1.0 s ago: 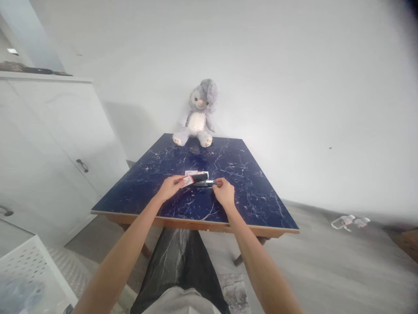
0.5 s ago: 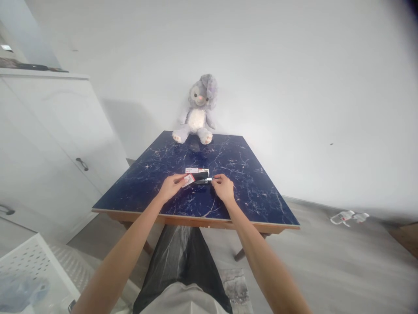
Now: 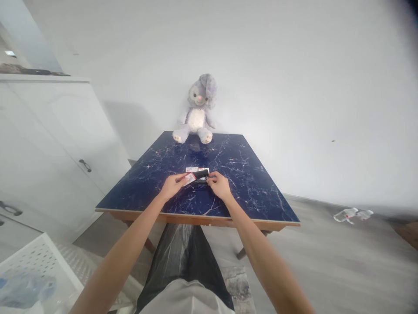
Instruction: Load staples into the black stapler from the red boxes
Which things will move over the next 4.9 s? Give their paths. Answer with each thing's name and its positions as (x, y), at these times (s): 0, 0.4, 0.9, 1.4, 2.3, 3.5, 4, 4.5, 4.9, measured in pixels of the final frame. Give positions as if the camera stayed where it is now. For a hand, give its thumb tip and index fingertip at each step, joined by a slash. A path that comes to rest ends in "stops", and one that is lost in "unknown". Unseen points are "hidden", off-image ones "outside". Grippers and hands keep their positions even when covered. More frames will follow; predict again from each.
red and white staple box: (189, 179) (197, 184) (191, 186) (193, 187) (198, 189) stops
red and white staple box: (192, 169) (192, 169) (192, 171) (193, 180) (200, 181) stops
left hand: (188, 179)/(188, 174) (194, 184)/(195, 182) (192, 175)/(194, 169) (193, 185)/(193, 176) (202, 192)/(200, 181) (200, 191)/(199, 179) (200, 191)/(199, 181) (195, 172)/(198, 169) (199, 172)/(201, 177)
right hand: (209, 180)/(208, 177) (212, 174)/(212, 171) stops

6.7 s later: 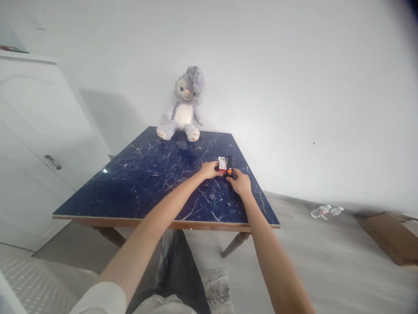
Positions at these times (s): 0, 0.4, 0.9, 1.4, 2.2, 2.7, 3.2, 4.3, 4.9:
black stapler: (230, 167) (237, 160) (236, 159) (235, 160) (235, 160) (235, 160) (235, 160) (234, 156) (232, 154)
red and white staple box: (222, 171) (229, 165) stops
red and white staple box: (222, 165) (229, 159) stops
left hand: (223, 175)/(220, 164) (231, 169)/(227, 156) (231, 168)/(229, 153) (219, 164)/(219, 166) (196, 162)/(198, 158) (180, 159)/(181, 162) (179, 161)/(181, 162) (181, 160)/(182, 162) (182, 162)/(184, 163)
right hand: (228, 177)/(231, 168) (238, 170)/(241, 163) (238, 169)/(239, 159) (248, 168)/(247, 163) (262, 165)/(261, 164) (255, 160)/(252, 159) (236, 162)/(237, 160) (226, 163)/(236, 152) (226, 164)/(232, 154)

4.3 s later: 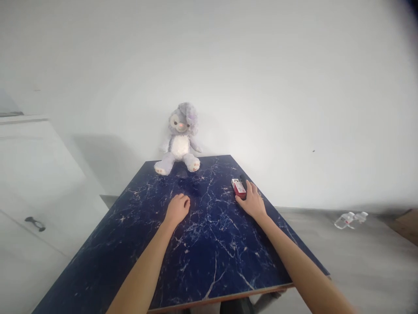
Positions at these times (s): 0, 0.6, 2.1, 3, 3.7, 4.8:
black stapler: (244, 184) (242, 183) (223, 191) (165, 206) stops
red and white staple box: (240, 194) (238, 194) (219, 201) (156, 213) (153, 210) (151, 210)
red and white staple box: (240, 188) (238, 188) (220, 196) (156, 204) (150, 202) (151, 201)
small white printed box: (235, 181) (235, 182) (212, 192) (162, 196) (167, 194) (167, 194)
left hand: (188, 200)/(190, 203) (190, 203)/(192, 203) (191, 206)/(195, 205) (150, 198)/(155, 197) (156, 205)/(157, 196) (155, 203)/(155, 193)
right hand: (238, 195)/(246, 181) (239, 196)/(242, 183) (221, 206)/(227, 187) (161, 218)/(169, 195) (184, 204)/(177, 203) (192, 187)/(184, 191)

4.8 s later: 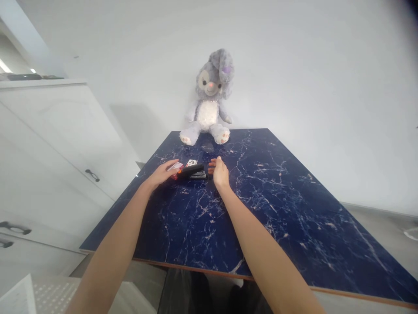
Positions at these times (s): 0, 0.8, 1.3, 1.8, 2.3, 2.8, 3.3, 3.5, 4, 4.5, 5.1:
left hand: (179, 169)/(179, 160) (179, 170)/(180, 160) (179, 169)/(179, 162) (178, 169)/(182, 169) (178, 169)/(184, 167) (180, 171)/(186, 168) (181, 173)/(186, 167) (182, 173)/(185, 167) (187, 175)/(188, 163) (186, 173)/(187, 163) (196, 173)/(189, 163)
right hand: (220, 157)/(210, 161) (203, 176)/(201, 173) (203, 177)/(202, 174) (203, 176)/(201, 164) (204, 175)/(204, 159) (204, 176)/(203, 165) (202, 178)/(204, 172) (200, 178)/(206, 176) stops

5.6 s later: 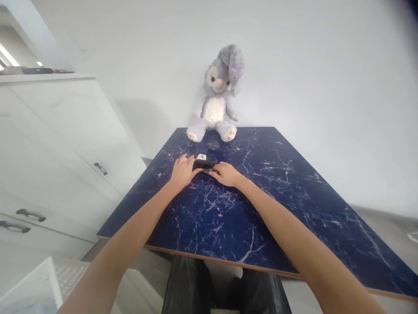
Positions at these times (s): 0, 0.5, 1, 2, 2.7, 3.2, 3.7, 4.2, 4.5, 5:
red and white staple box: hidden hidden hidden (178, 157) (172, 162) (169, 162) stops
left hand: (201, 168)/(196, 157) (201, 168)/(196, 157) (201, 168)/(196, 159) (182, 162)/(178, 154) (176, 165)/(175, 161) (188, 161)/(191, 157) (188, 166)/(192, 163) (185, 163)/(183, 158) (195, 169)/(195, 158) (195, 170)/(196, 158)
right hand: (210, 172)/(214, 175) (215, 174)/(220, 178) (215, 174)/(220, 176) (200, 151)/(203, 147) (177, 173)/(179, 170) (189, 171)/(191, 153) (196, 176)/(196, 165) (226, 165)/(231, 155) (224, 167)/(228, 157) (216, 170)/(216, 155)

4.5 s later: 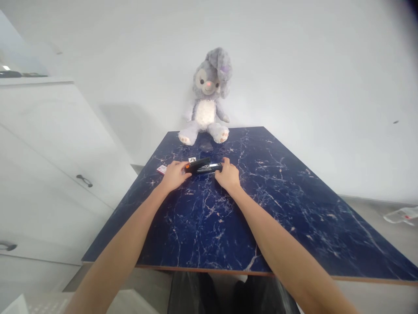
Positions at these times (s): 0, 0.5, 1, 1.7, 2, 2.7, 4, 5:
red and white staple box: hidden hidden hidden (181, 179) (181, 176) (177, 179) (185, 178) (219, 192)
left hand: (191, 174)/(190, 163) (190, 176)/(190, 163) (190, 178)/(189, 166) (184, 182)/(183, 171) (184, 181)/(182, 169) (170, 171)/(172, 169) (186, 179)/(192, 173) (220, 183)/(224, 174)
right hand: (220, 171)/(223, 159) (212, 174)/(211, 158) (211, 174)/(212, 158) (198, 175)/(209, 157) (198, 175)/(210, 157) (199, 175)/(210, 157) (202, 177)/(211, 157) (240, 160)/(242, 156)

